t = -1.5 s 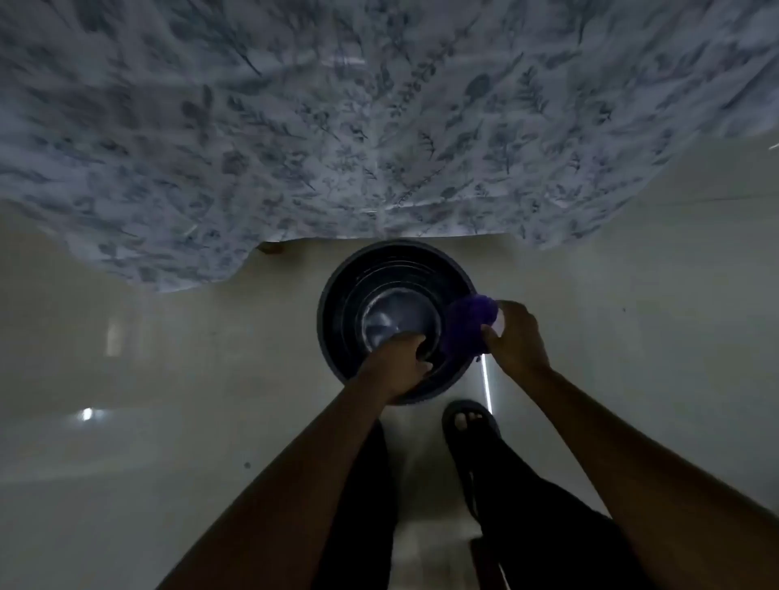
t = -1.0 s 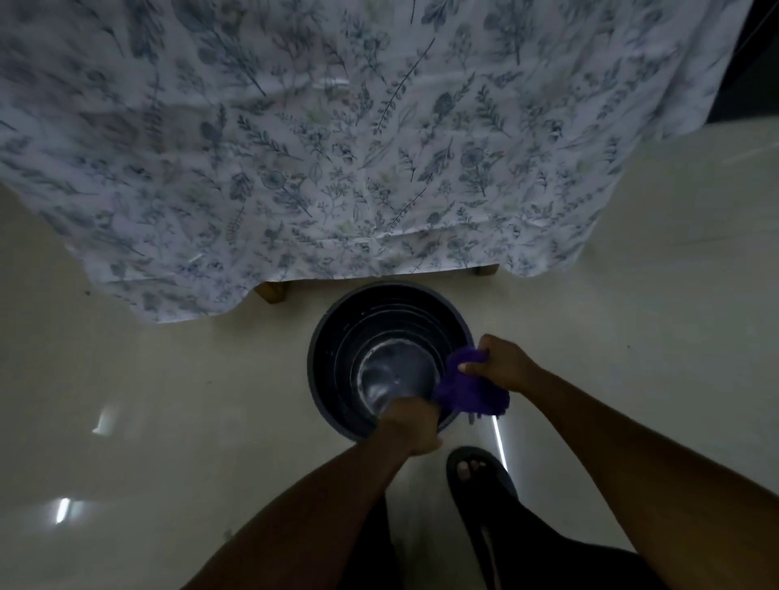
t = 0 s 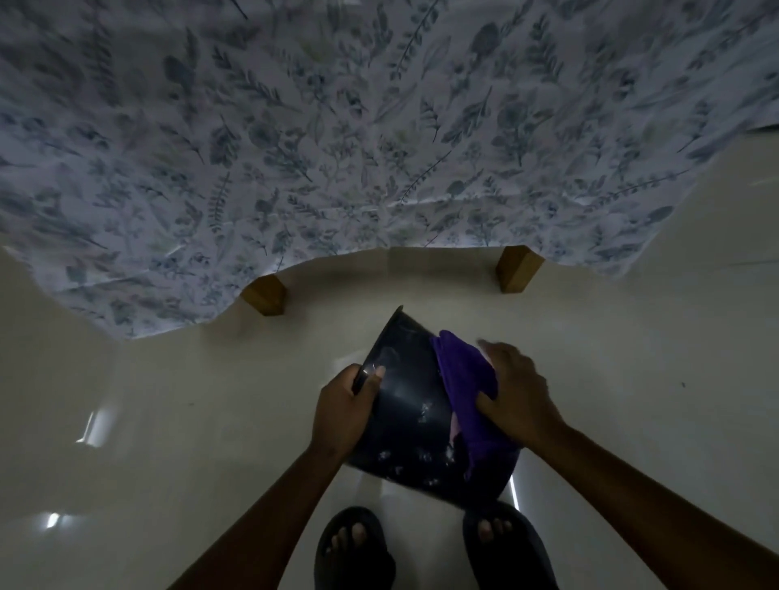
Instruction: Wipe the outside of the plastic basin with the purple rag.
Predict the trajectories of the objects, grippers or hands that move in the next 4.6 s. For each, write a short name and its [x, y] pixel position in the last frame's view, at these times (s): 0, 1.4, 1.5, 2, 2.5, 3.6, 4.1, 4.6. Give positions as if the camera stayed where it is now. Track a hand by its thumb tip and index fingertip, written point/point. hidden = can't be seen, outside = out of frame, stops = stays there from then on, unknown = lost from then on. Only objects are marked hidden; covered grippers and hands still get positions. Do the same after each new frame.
black plastic basin: [426, 411] [419, 407] [418, 405] [412, 402] [421, 394] [417, 389] [426, 380] [421, 386]
purple rag: [470, 392] [454, 384] [458, 385] [448, 379] [446, 372] [447, 367] [454, 363] [443, 373]
left hand: [376, 368]/[371, 392] [387, 367]/[377, 366] [387, 362]/[377, 364] [382, 355]/[374, 367] [390, 340]/[384, 349] [390, 325]/[383, 332] [376, 353]/[374, 360] [381, 328]/[380, 345]
right hand: [475, 396]/[479, 350] [447, 346]/[450, 328] [432, 386]/[435, 353] [424, 381]/[425, 347] [436, 354]/[443, 323] [435, 331]/[441, 309] [442, 330]/[447, 304] [433, 332]/[434, 308]

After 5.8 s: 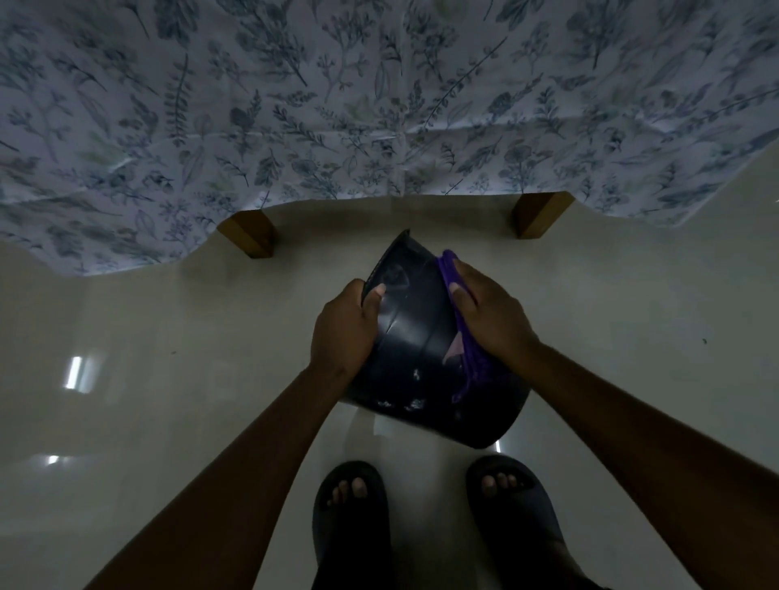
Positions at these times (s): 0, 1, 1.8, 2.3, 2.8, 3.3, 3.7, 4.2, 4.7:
black plastic basin: [431, 346] [438, 358] [433, 350] [431, 355] [431, 351] [442, 340] [444, 335] [441, 330] [436, 363]
purple rag: [467, 328] [476, 337] [462, 354] [469, 344] [471, 335] [475, 329] [478, 312] [477, 307] [475, 340]
left hand: [379, 280]/[375, 301] [404, 282]/[397, 286] [403, 278]/[396, 283] [403, 278]/[395, 282] [402, 284]/[396, 280] [398, 289]/[392, 283] [399, 279]/[397, 276] [398, 279]/[397, 273] [409, 291]/[405, 289]
right hand: [455, 285]/[458, 259] [470, 284]/[467, 265] [431, 382]/[426, 336] [435, 357]/[429, 316] [438, 347]/[433, 307] [433, 343]/[431, 301] [469, 259]/[467, 245] [454, 295]/[458, 263] [443, 348]/[445, 307]

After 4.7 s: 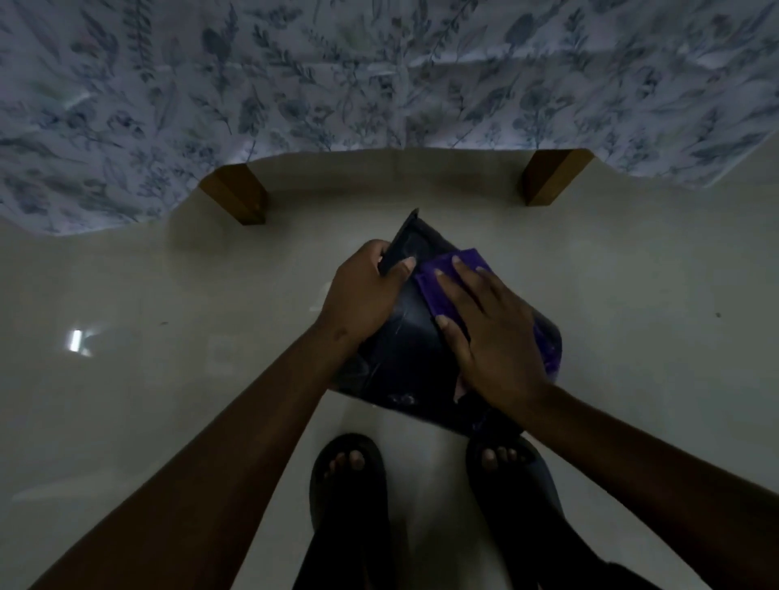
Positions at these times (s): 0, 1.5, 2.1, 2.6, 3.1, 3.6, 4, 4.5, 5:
black plastic basin: [435, 331] [435, 321] [448, 295] [452, 279] [449, 291] [443, 302] [436, 314] [447, 290] [443, 292]
purple rag: [477, 307] [473, 288] [473, 282] [476, 268] [475, 275] [470, 319] [465, 287] [471, 275] [474, 282]
left hand: [406, 252]/[402, 251] [394, 249]/[393, 249] [398, 256]/[393, 256] [402, 235]/[401, 243] [395, 241]/[395, 255] [405, 223]/[397, 238] [402, 222]/[393, 236] [402, 249]/[394, 241] [399, 245]/[396, 239]
right hand: [442, 315]/[445, 270] [469, 238]/[470, 230] [468, 235]/[476, 207] [471, 223]/[481, 197] [453, 291]/[460, 243] [431, 342]/[428, 294] [456, 236]/[465, 221] [461, 245]/[476, 213] [471, 234]/[472, 210]

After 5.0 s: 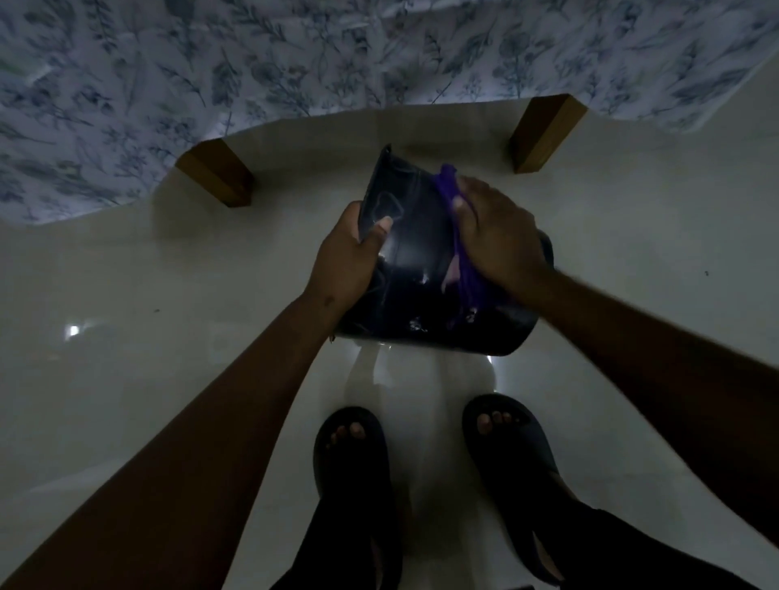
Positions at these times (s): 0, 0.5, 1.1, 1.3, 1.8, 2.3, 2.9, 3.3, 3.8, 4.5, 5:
black plastic basin: [432, 260] [428, 265] [428, 263] [427, 263] [426, 268] [431, 259] [431, 259] [428, 256] [427, 278] [427, 274] [431, 282]
purple rag: [464, 249] [449, 257] [452, 241] [458, 243] [463, 247] [460, 240] [455, 237] [455, 251] [446, 252] [444, 269] [467, 246]
left hand: [385, 215]/[383, 210] [384, 208]/[382, 205] [391, 191]/[386, 188] [390, 192]/[381, 193] [378, 212]/[373, 211] [384, 186]/[384, 189] [385, 178]/[379, 186] [386, 173]/[380, 186] [366, 214]/[368, 232] [366, 213]/[367, 229] [365, 226]/[365, 242]
right hand: [458, 201]/[458, 177] [427, 285]/[416, 240] [432, 236]/[438, 194] [446, 191]/[452, 170] [446, 237]/[456, 198] [463, 193]/[471, 171] [445, 216]/[456, 180] [434, 269]/[431, 221] [425, 258]/[430, 214] [411, 291]/[420, 240] [442, 194]/[440, 199]

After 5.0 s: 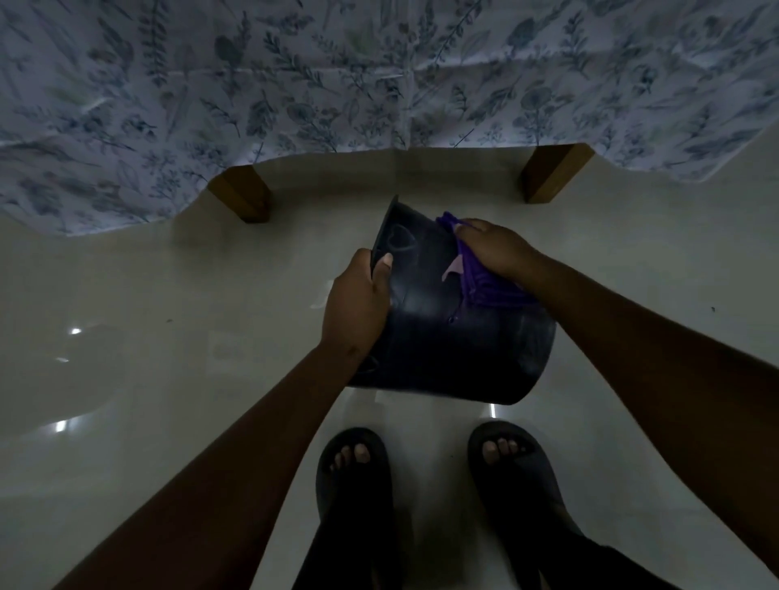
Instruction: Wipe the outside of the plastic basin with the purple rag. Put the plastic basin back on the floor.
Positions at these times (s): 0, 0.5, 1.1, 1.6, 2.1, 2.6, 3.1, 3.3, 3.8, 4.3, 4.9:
black plastic basin: [446, 309] [453, 278] [468, 275] [446, 308] [445, 307] [451, 293] [458, 292] [462, 296] [408, 267] [404, 289] [410, 295]
purple rag: [480, 274] [477, 270] [467, 281] [472, 285] [472, 277] [475, 295] [480, 276] [496, 281] [547, 252] [501, 245] [507, 274]
left hand: [385, 252]/[383, 266] [412, 218]/[406, 228] [404, 226]/[405, 248] [406, 217]/[398, 246] [405, 222]/[402, 244] [408, 219]/[403, 240] [413, 231]/[411, 245] [441, 251]/[428, 251] [435, 356]/[431, 352] [427, 396]/[436, 379] [337, 323]/[293, 269]
right hand: [458, 223]/[455, 227] [450, 277]/[472, 233] [436, 313]/[447, 261] [448, 289]/[467, 247] [453, 221]/[455, 222] [429, 323]/[451, 266] [468, 240]/[473, 209] [487, 235]/[482, 219] [553, 252]/[552, 237] [513, 279]/[501, 249] [511, 298]/[535, 270]

